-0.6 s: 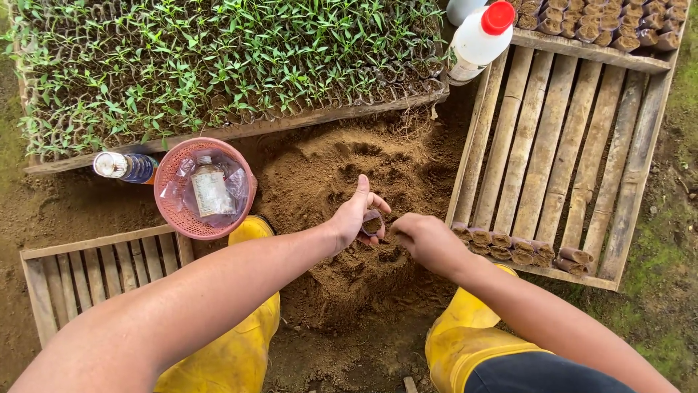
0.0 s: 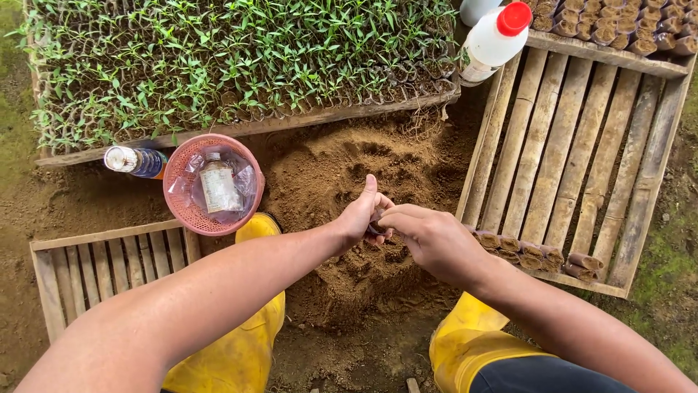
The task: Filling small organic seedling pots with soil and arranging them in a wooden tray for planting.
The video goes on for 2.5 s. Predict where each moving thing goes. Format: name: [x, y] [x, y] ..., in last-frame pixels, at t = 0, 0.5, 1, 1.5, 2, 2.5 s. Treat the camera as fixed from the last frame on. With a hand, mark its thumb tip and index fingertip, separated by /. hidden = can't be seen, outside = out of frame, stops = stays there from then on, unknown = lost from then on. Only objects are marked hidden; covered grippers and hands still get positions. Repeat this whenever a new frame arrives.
left hand: [369, 173]/[397, 210] [379, 185]/[398, 221] [381, 183]/[406, 224] [368, 184]/[391, 219] [358, 173]/[391, 209] [362, 174]/[394, 210]
right hand: [399, 230]/[383, 230] [391, 237]/[391, 225] [389, 230]/[395, 223] [402, 260]/[383, 239] [405, 233]/[394, 230] [398, 231]/[381, 229]

